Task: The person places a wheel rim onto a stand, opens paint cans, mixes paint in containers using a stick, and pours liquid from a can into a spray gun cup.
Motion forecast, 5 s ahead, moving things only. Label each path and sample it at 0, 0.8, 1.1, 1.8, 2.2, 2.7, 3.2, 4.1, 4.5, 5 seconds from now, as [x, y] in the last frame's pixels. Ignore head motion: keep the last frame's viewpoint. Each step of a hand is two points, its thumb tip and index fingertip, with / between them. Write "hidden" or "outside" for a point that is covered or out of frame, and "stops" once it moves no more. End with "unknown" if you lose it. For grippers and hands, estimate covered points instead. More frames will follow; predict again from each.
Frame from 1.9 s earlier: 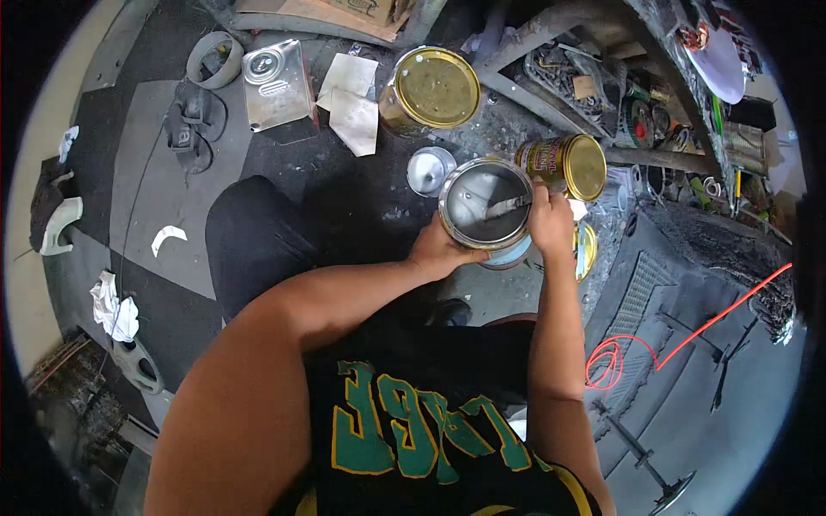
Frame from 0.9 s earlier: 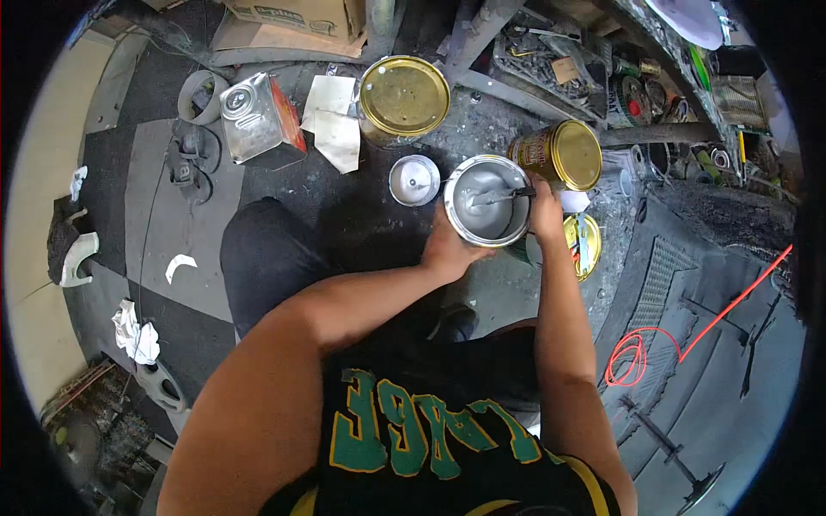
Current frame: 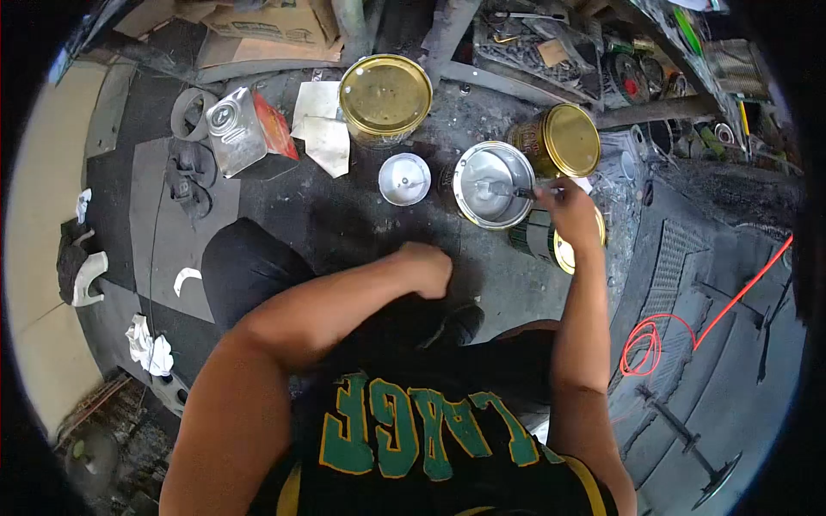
metal stirring stick: [527, 193] [581, 188] [598, 191] [450, 159] [427, 139] [413, 152] stops
gold can lid: [385, 94] [385, 94] [385, 94] [385, 94] [385, 94] [385, 94] [385, 94] [385, 94] [384, 92] [379, 78]
left hand: [435, 289]/[427, 280] [412, 209]/[383, 156] [406, 212]/[386, 163] [415, 232]/[408, 166] [415, 202]/[390, 158] [399, 245]/[385, 217] [465, 282]/[463, 279] [439, 274]/[447, 272] [432, 298]/[442, 285] [443, 312]/[461, 292]
right hand: [544, 191]/[553, 188] [637, 180]/[612, 181] [664, 190]/[635, 186] [533, 227]/[534, 192] [638, 186]/[627, 187] [620, 181]/[613, 184] [629, 166]/[630, 152] [447, 211]/[449, 195] [357, 138]/[385, 72] [349, 114]/[367, 36]

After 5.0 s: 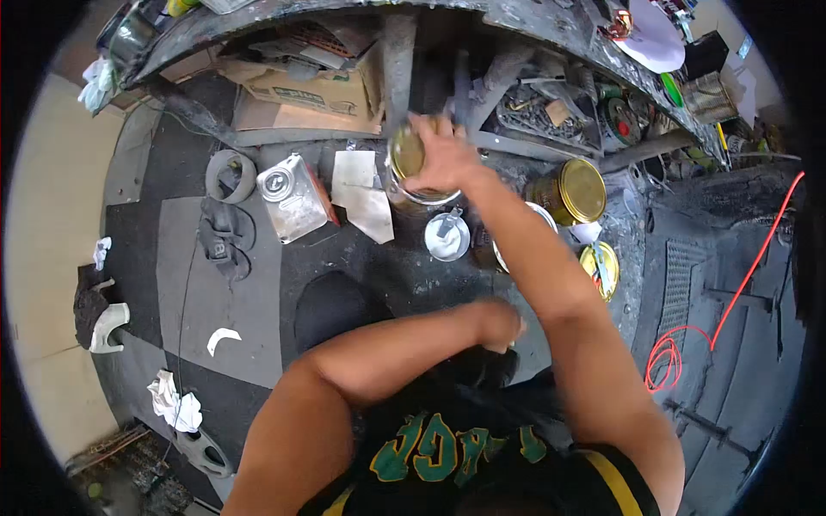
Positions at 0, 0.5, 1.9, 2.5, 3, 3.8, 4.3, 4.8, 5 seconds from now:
metal stirring stick: [449, 227] [449, 227] [449, 227] [449, 227] [449, 227] [453, 220] [670, 242] hidden hidden
small mixing cup: [447, 237] [447, 237] [447, 237] [447, 237] [447, 237] [446, 238] [631, 320] hidden hidden
gold can lid: [419, 151] [521, 238] [528, 240] stops
green and white thinner can: [598, 270] [598, 270] [598, 270] [580, 274] [609, 277] [692, 292] hidden hidden hidden
light blue utility knife: [603, 264] [603, 264] [622, 235] hidden hidden hidden hidden hidden hidden
left hand: [497, 353]/[509, 335] [491, 344]/[496, 327] [497, 345]/[504, 323] [427, 312]/[416, 294] [431, 298]/[411, 258] [456, 260]/[432, 224] [633, 359]/[635, 283] unknown
right hand: [408, 187]/[417, 115] [503, 257]/[527, 199] [608, 228]/[619, 233] [592, 272]/[594, 270] [635, 287]/[633, 283] [683, 298]/[696, 267] unknown

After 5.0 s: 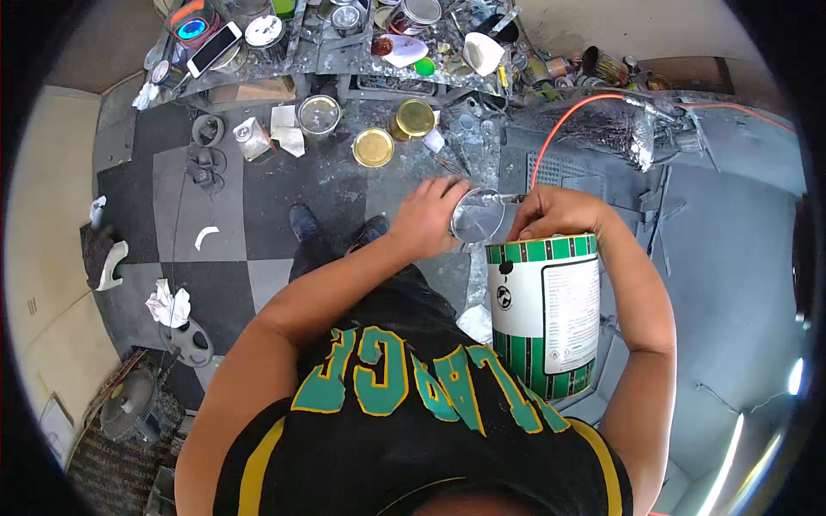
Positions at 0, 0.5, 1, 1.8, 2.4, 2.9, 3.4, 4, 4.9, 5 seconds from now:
metal stirring stick: [502, 199] [490, 223] [487, 235] [479, 241] [480, 242] [481, 240] [480, 237] stops
small mixing cup: [476, 217] [459, 237] [460, 248] [454, 252] [455, 254] [458, 251] [456, 249] stops
green and white thinner can: [545, 316] [548, 333] [545, 333] [540, 341] [542, 335] stops
left hand: [461, 232]/[468, 184] [441, 255]/[451, 207] [437, 265]/[451, 219] [436, 269]/[447, 226] [441, 273]/[449, 229] [441, 270]/[452, 225] [441, 269]/[450, 222] [440, 262]/[447, 216] stops
right hand: [524, 244]/[513, 241] [516, 261]/[513, 260] [507, 265]/[505, 266] [501, 274]/[503, 273] [498, 271]/[498, 269] [501, 273]/[502, 269] stops

